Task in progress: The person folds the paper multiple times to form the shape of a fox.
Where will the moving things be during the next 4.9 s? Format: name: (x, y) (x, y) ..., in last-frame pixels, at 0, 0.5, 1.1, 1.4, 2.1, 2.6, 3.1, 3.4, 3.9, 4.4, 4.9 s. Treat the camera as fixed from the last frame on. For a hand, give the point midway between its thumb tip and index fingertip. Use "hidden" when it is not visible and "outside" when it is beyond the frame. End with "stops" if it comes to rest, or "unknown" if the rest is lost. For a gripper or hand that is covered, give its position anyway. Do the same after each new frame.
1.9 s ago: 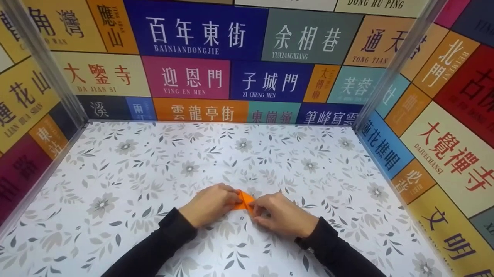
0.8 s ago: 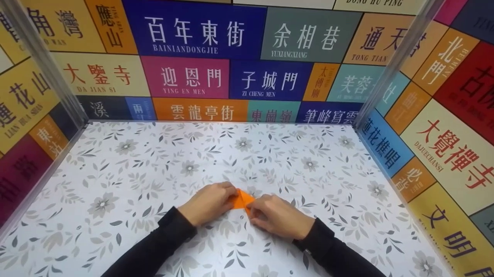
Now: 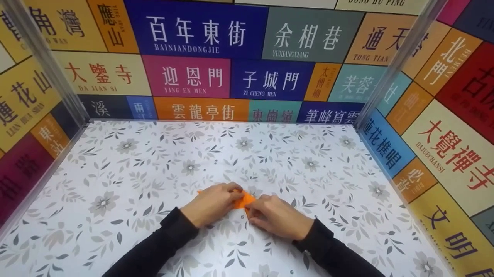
right hand: (254, 216) (253, 217) (259, 203) (260, 187) (251, 186) (251, 187) (253, 188) (255, 190) (261, 196) (270, 199) (270, 200)

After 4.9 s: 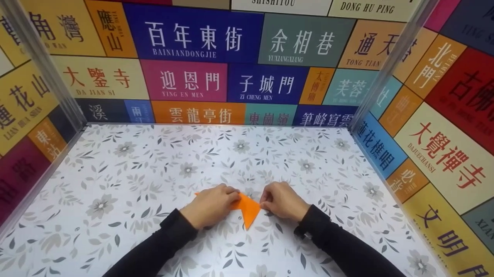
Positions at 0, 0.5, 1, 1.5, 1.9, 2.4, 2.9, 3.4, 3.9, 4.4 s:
orange origami paper: (246, 206) (247, 206) (246, 206) (244, 206) (244, 206) (240, 203) (232, 201) stops
left hand: (243, 197) (244, 197) (244, 198) (243, 198) (242, 197) (237, 195) (214, 187) stops
right hand: (267, 201) (265, 199) (255, 195) (252, 194) (250, 197) stops

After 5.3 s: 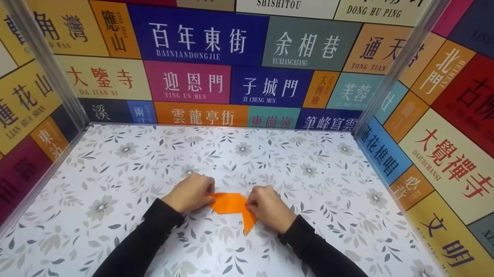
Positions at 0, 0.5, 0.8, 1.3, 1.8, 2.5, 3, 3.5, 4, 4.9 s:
orange origami paper: (234, 204) (235, 204) (236, 205) (239, 205) (242, 207) (243, 210) (243, 213) stops
left hand: (218, 194) (221, 197) (226, 199) (233, 205) (238, 211) (241, 214) stops

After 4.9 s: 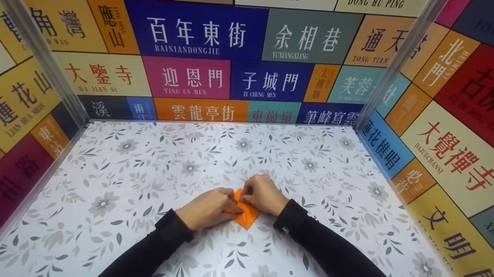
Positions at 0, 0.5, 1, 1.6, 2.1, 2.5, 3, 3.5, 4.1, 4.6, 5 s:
left hand: (245, 210) (237, 192) (243, 185) (242, 185) (239, 188) (233, 194) (228, 200) (224, 205) (224, 204) (236, 198) (238, 198)

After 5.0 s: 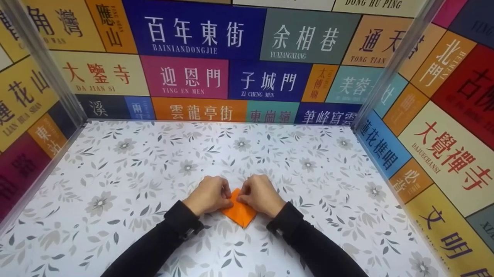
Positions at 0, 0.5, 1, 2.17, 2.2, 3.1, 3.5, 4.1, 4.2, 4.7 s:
left hand: (235, 198) (234, 198) (234, 198) (236, 199) (236, 199) (242, 187) (243, 187) (245, 187) (245, 187) (243, 183)
right hand: (242, 193) (243, 193) (245, 195) (246, 207) stops

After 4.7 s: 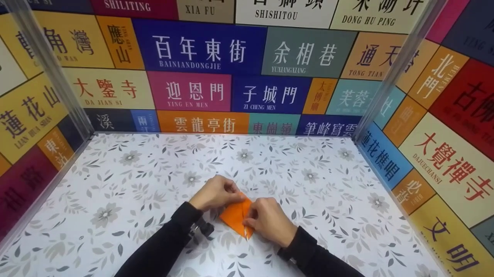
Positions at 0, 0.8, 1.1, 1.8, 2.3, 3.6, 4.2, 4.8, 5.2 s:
orange origami paper: (237, 216) (234, 187) (235, 185) (251, 195) (255, 204) (251, 199) (247, 201) stops
left hand: (246, 194) (238, 170) (242, 172) (255, 195) (256, 208) (253, 212) (245, 199) (243, 194) (241, 196)
right hand: (250, 217) (266, 191) (269, 186) (278, 179) (277, 180) (272, 187) (262, 194) (258, 202) (259, 203)

